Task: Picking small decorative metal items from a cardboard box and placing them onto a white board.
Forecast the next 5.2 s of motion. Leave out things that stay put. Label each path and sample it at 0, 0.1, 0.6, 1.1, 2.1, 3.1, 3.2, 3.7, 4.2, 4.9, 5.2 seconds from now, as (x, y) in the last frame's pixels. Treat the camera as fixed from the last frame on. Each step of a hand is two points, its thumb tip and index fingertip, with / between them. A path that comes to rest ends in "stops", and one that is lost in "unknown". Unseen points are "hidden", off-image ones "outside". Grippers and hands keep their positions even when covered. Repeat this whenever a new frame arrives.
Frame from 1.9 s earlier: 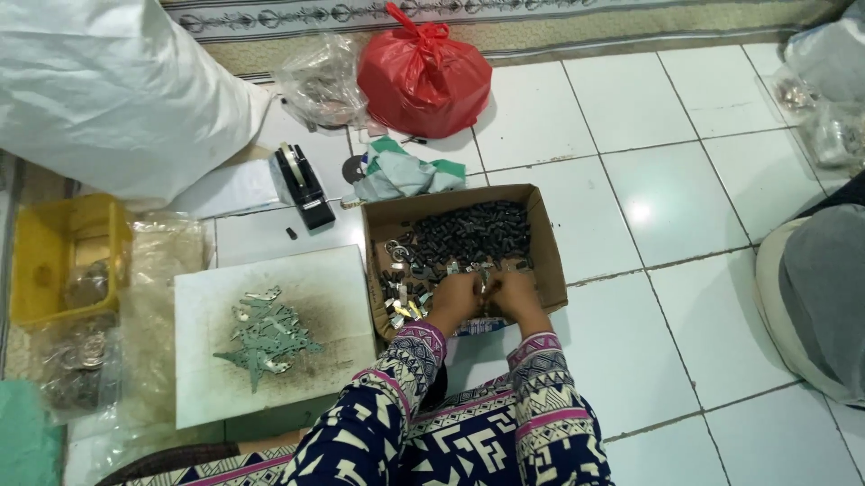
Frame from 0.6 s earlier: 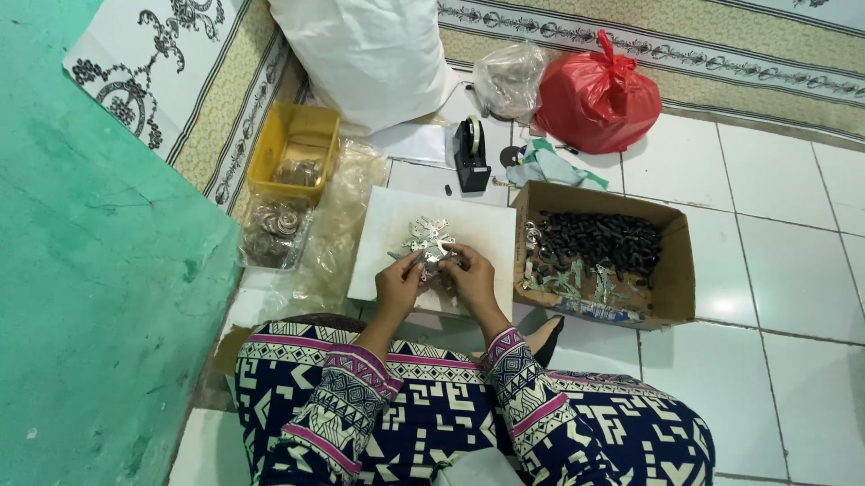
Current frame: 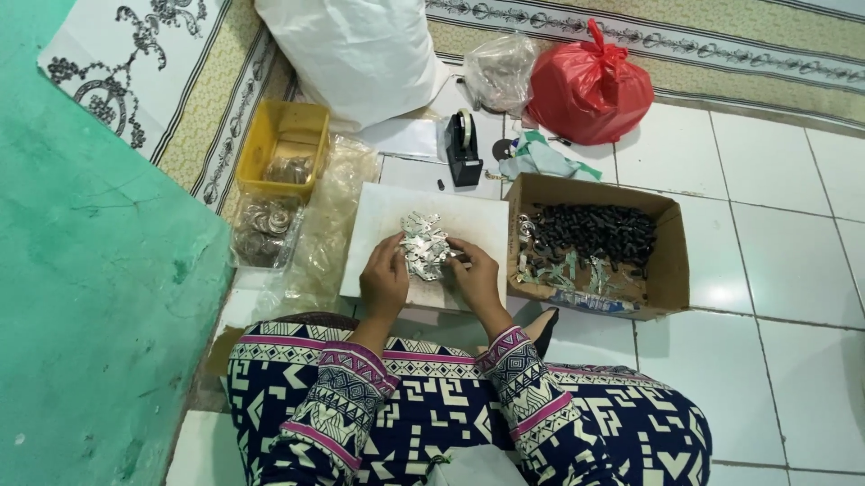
handful of flat silver metal pieces: hidden hidden hidden (602, 260) (589, 262) (589, 266) (590, 266) (592, 266) (592, 259) (435, 251) (434, 252)
left hand: (399, 252)/(403, 234) (401, 252)/(402, 234) (442, 259)/(450, 246) (562, 263)/(572, 256) (577, 277)/(574, 274) (572, 288)/(566, 289) (572, 288)/(567, 288) (575, 285)/(569, 288) (586, 263)/(584, 251) (429, 255)/(419, 247) (403, 236)/(401, 225)
right hand: (448, 263)/(448, 239) (456, 261)/(456, 240) (592, 270)/(591, 257) (614, 272)/(611, 267) (589, 278)/(588, 277) (584, 289)/(586, 292) (587, 292)/(589, 294) (588, 293)/(586, 293) (589, 270)/(591, 261) (442, 256)/(447, 242) (462, 261)/(466, 239)

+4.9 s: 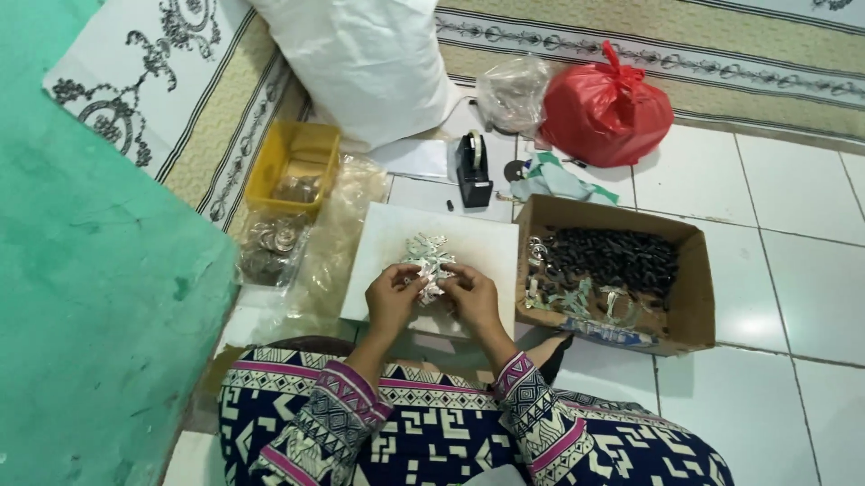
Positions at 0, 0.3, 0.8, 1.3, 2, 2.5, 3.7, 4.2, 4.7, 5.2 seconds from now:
handful of flat silver metal pieces: hidden hidden (591, 296) (624, 300) (614, 302) (614, 311) (604, 309) (601, 317) (603, 324) (594, 323)
left hand: (425, 281)/(415, 272) (397, 262)/(395, 251) (502, 281)/(513, 271) (609, 301)/(619, 299) (605, 303)/(605, 291) (605, 303)/(605, 295) (597, 312)/(594, 300) (586, 309)/(597, 294) (593, 315)/(604, 303) (585, 327)/(592, 313)
right hand: (438, 283)/(444, 267) (458, 288)/(463, 265) (637, 296)/(636, 287) (638, 303)/(639, 296) (633, 311)/(633, 312) (643, 310)/(641, 316) (616, 306)/(609, 297) (628, 319)/(623, 321) (631, 319)/(627, 325) (617, 331)/(618, 335)

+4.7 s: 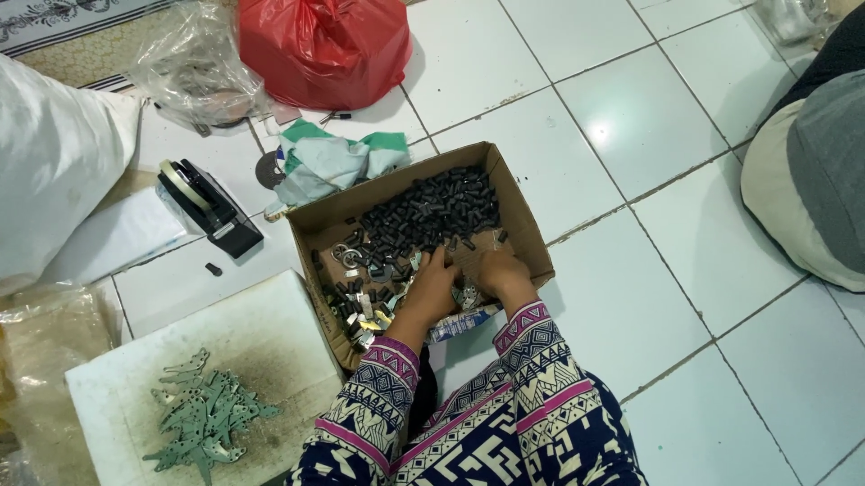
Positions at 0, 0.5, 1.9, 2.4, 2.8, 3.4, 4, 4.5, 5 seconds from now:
handful of flat silver metal pieces: (468, 293) (462, 289) (465, 290) (403, 300) (262, 404) hidden hidden hidden hidden
handful of flat silver metal pieces: hidden hidden hidden hidden hidden hidden (457, 331) (478, 298) (456, 295)
left hand: (450, 300)/(454, 279) (453, 305)/(455, 282) (452, 294)/(452, 291) (392, 320)/(385, 305) (241, 438)/(235, 421) (149, 463)/(134, 446) (428, 327)/(431, 314) (465, 298)/(465, 286) (437, 304)/(435, 277)
right hand: (492, 272)/(493, 276) (485, 290)/(489, 290) (479, 287)/(481, 285) (415, 299)/(416, 284) (263, 411)/(269, 397) (347, 352)/(338, 320) (478, 294)/(480, 275) (497, 294)/(510, 287) (466, 287)/(464, 283)

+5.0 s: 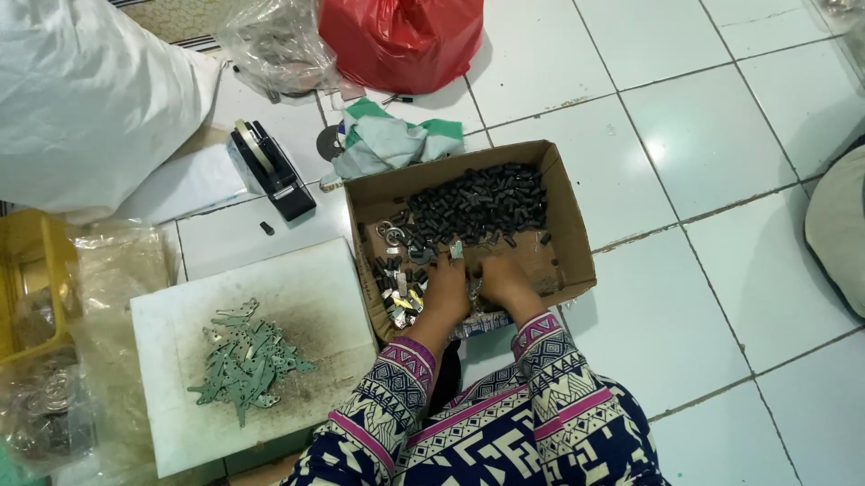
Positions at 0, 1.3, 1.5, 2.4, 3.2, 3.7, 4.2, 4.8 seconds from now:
handful of flat silver metal pieces: (476, 288) (471, 293) (477, 292) (489, 275) (318, 412) hidden hidden hidden
handful of flat silver metal pieces: hidden hidden hidden hidden hidden hidden (464, 306) (483, 303)
left hand: (456, 293)/(457, 268) (460, 304)/(457, 304) (460, 303)/(456, 304) (479, 273)/(477, 252) (303, 407)/(297, 391) (170, 409)/(118, 400) (359, 356)/(357, 341) (470, 307)/(464, 284)
right hand: (486, 281)/(484, 278) (485, 302)/(487, 296) (483, 307)/(489, 300) (495, 273)/(493, 259) (326, 399)/(322, 371) (307, 354)/(289, 326) (507, 310)/(507, 302) (505, 315)/(505, 321)

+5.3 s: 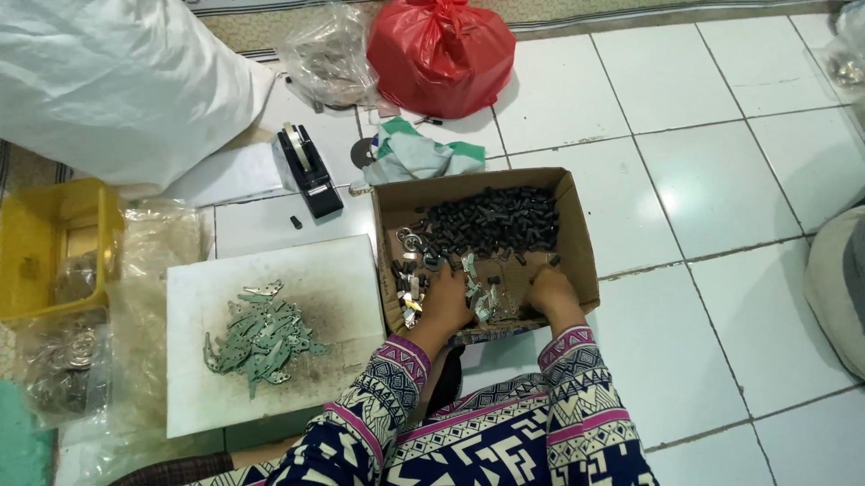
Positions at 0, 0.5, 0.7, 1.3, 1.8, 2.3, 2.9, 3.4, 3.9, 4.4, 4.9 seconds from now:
handful of flat silver metal pieces: (487, 298) (488, 301) (494, 303) (487, 297) (485, 299) (483, 295) (480, 275) (497, 273) (501, 277) (463, 295) (301, 325)
left hand: (473, 313)/(460, 283) (474, 312)/(463, 289) (477, 315)/(462, 290) (483, 318)/(472, 287) (478, 313)/(475, 290) (472, 311)/(473, 286) (474, 284)/(475, 273) (481, 280)/(479, 268) (495, 290)/(484, 264) (458, 300)/(446, 286) (295, 340)/(293, 339)
right hand: (535, 287)/(540, 284) (502, 295)/(504, 282) (532, 301)/(538, 297) (515, 292)/(517, 283) (499, 299)/(500, 293) (495, 303)/(489, 290) (486, 278)/(491, 263) (494, 274)/(498, 252) (505, 277)/(516, 253) (466, 295)/(477, 270) (320, 331)/(326, 303)

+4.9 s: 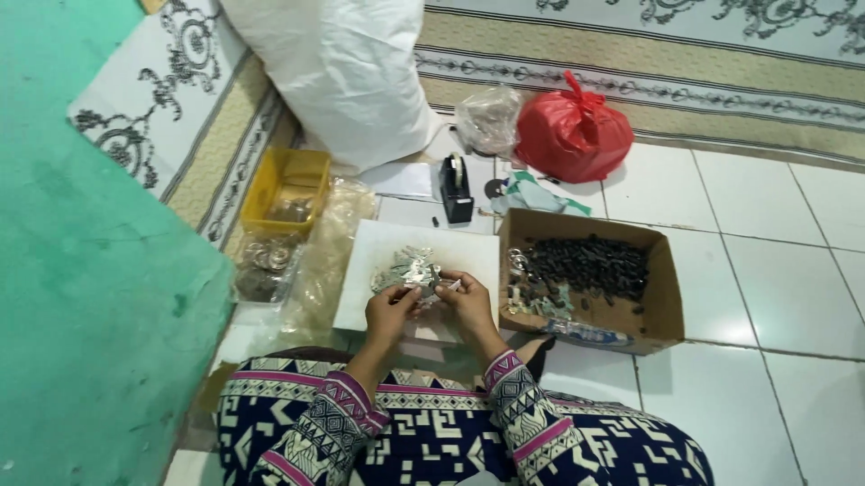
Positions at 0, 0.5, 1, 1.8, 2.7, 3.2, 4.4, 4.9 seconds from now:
handful of flat silver metal pieces: (424, 282) (405, 282) hidden hidden hidden hidden hidden hidden
handful of flat silver metal pieces: hidden hidden hidden (571, 315) (557, 298) stops
left hand: (420, 290)/(413, 293) (380, 274)/(374, 253) (427, 288)/(427, 270) (561, 306)/(559, 300) (556, 313)/(541, 290) (548, 312)/(540, 283) (549, 313)/(545, 300) (549, 307)/(547, 305)
right hand: (438, 291)/(445, 273) (426, 282)/(425, 253) (541, 287)/(540, 269) (582, 309)/(579, 313) (571, 306)/(572, 307) (577, 303)/(573, 304) (569, 309)/(562, 306) (565, 311)/(560, 306)

